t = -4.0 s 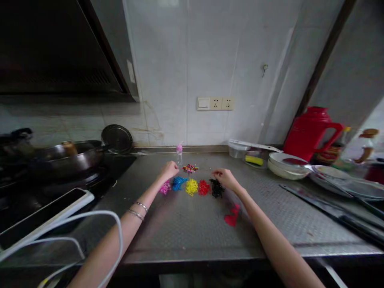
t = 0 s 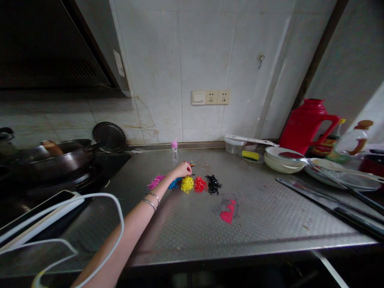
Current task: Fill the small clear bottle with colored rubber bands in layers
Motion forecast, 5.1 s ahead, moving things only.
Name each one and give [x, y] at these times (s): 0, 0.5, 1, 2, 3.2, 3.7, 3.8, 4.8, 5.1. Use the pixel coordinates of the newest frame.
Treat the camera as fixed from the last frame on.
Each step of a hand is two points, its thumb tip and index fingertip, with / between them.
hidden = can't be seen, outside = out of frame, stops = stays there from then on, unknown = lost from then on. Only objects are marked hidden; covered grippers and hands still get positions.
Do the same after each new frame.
black rubber band: [193, 174] [213, 177] hidden hidden hidden hidden hidden hidden hidden
left hand: [190, 174]/[191, 176] [211, 178]/[213, 177] [178, 162]/[180, 162] [156, 167]/[160, 166] [179, 169]/[181, 168] [186, 168]/[188, 169] [186, 168]/[187, 168] [159, 170]/[161, 170] [156, 171]/[158, 170]

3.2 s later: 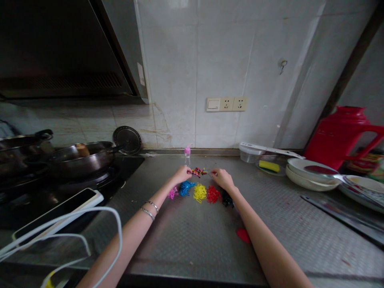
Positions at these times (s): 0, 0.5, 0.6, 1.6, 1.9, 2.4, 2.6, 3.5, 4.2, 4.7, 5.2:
red rubber band: hidden hidden hidden hidden hidden hidden hidden hidden [191, 171] [192, 167] [210, 180]
left hand: [192, 176]/[194, 175] [198, 175]/[200, 176] [199, 175]/[200, 175] [172, 175]/[173, 175] [169, 175]/[171, 175] [169, 176]/[171, 176] [169, 176]/[171, 176] [174, 176]/[177, 174] [191, 172]/[191, 173] [193, 167]/[194, 167] [210, 182]/[211, 182]
right hand: [213, 175]/[211, 174] [213, 174]/[211, 174] [213, 174]/[211, 174] [199, 175]/[197, 175] [196, 175]/[197, 175] [198, 173]/[199, 174] [195, 170]/[196, 171] [213, 169]/[210, 168] [225, 175]/[221, 174] stops

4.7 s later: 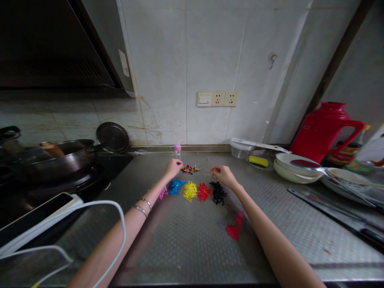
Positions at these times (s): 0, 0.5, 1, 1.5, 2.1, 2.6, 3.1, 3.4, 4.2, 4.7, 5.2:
red rubber band: [182, 165] [200, 178] hidden hidden hidden hidden hidden hidden hidden hidden hidden
black rubber band: hidden hidden hidden hidden [197, 169] [204, 173] [218, 177] hidden hidden hidden hidden
left hand: [183, 164]/[184, 165] [200, 180]/[202, 180] [163, 169]/[166, 168] [157, 173]/[160, 171] [158, 172]/[160, 173] [157, 172]/[160, 173] [158, 173]/[160, 173] [162, 173]/[164, 173] [185, 171]/[184, 171] [179, 171]/[181, 171] [187, 163]/[186, 163]
right hand: [215, 172]/[211, 171] [216, 172]/[212, 171] [215, 174]/[212, 172] [208, 175]/[204, 173] [199, 171]/[197, 171] [208, 172]/[205, 172] [221, 176]/[218, 174] stops

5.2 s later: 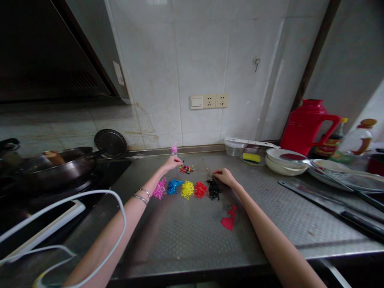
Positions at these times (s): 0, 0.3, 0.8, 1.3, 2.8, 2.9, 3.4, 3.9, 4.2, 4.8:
black rubber band: [183, 163] [201, 166] [216, 176] hidden hidden hidden hidden hidden hidden hidden
black rubber band: hidden hidden hidden hidden hidden hidden [190, 171] [192, 170] [190, 170] [208, 172]
left hand: [183, 164]/[183, 164] [201, 168]/[200, 168] [214, 176]/[216, 175] [186, 167]/[186, 170] [152, 175]/[154, 177] stops
right hand: [216, 175]/[213, 174] [216, 175]/[213, 175] [216, 175]/[213, 175] [216, 176]/[212, 175] [210, 175]/[206, 173] [206, 174]/[203, 173] [193, 172]/[190, 173] [194, 171]/[192, 171] [192, 171]/[190, 172] [211, 172]/[208, 170]

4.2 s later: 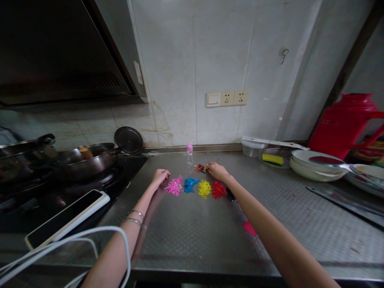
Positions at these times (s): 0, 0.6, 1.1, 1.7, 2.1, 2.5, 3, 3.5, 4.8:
black rubber band: [206, 169] [226, 172] hidden hidden hidden hidden hidden hidden hidden
black rubber band: hidden hidden hidden hidden [205, 170] [210, 170] [225, 172] hidden hidden
left hand: [168, 173]/[170, 175] [169, 173]/[171, 176] [171, 171]/[172, 174] [203, 172]/[204, 172] [204, 171]/[205, 173] [210, 169]/[210, 171] [224, 174]/[226, 170] [171, 170]/[174, 168] [172, 173]/[174, 172]
right hand: [208, 170]/[206, 171] [229, 172]/[226, 170] [237, 175]/[233, 174] [237, 177]/[233, 176] [237, 177]/[233, 176] [237, 177]/[233, 177] [237, 177]/[233, 176] [237, 177]/[233, 177] [207, 170]/[205, 165]

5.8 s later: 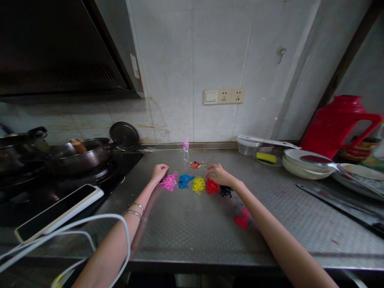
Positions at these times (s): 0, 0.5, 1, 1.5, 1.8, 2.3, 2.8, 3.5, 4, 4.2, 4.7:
red rubber band: hidden hidden hidden hidden hidden hidden hidden [194, 164] [193, 165] [193, 165] [208, 173]
left hand: [167, 168]/[170, 168] [168, 169]/[171, 169] [168, 169]/[171, 169] [168, 169]/[170, 169] [168, 169]/[171, 169] [169, 169]/[170, 169] [168, 168]/[170, 168] [193, 167]/[195, 166] [193, 166]/[193, 167] [193, 165]/[194, 166] [206, 174]/[208, 173]
right hand: [211, 177]/[206, 178] [208, 180]/[207, 181] [208, 180]/[209, 181] [220, 173]/[219, 175] [226, 183]/[222, 185] [223, 184]/[225, 187] [222, 175]/[221, 177] [229, 171]/[227, 172] stops

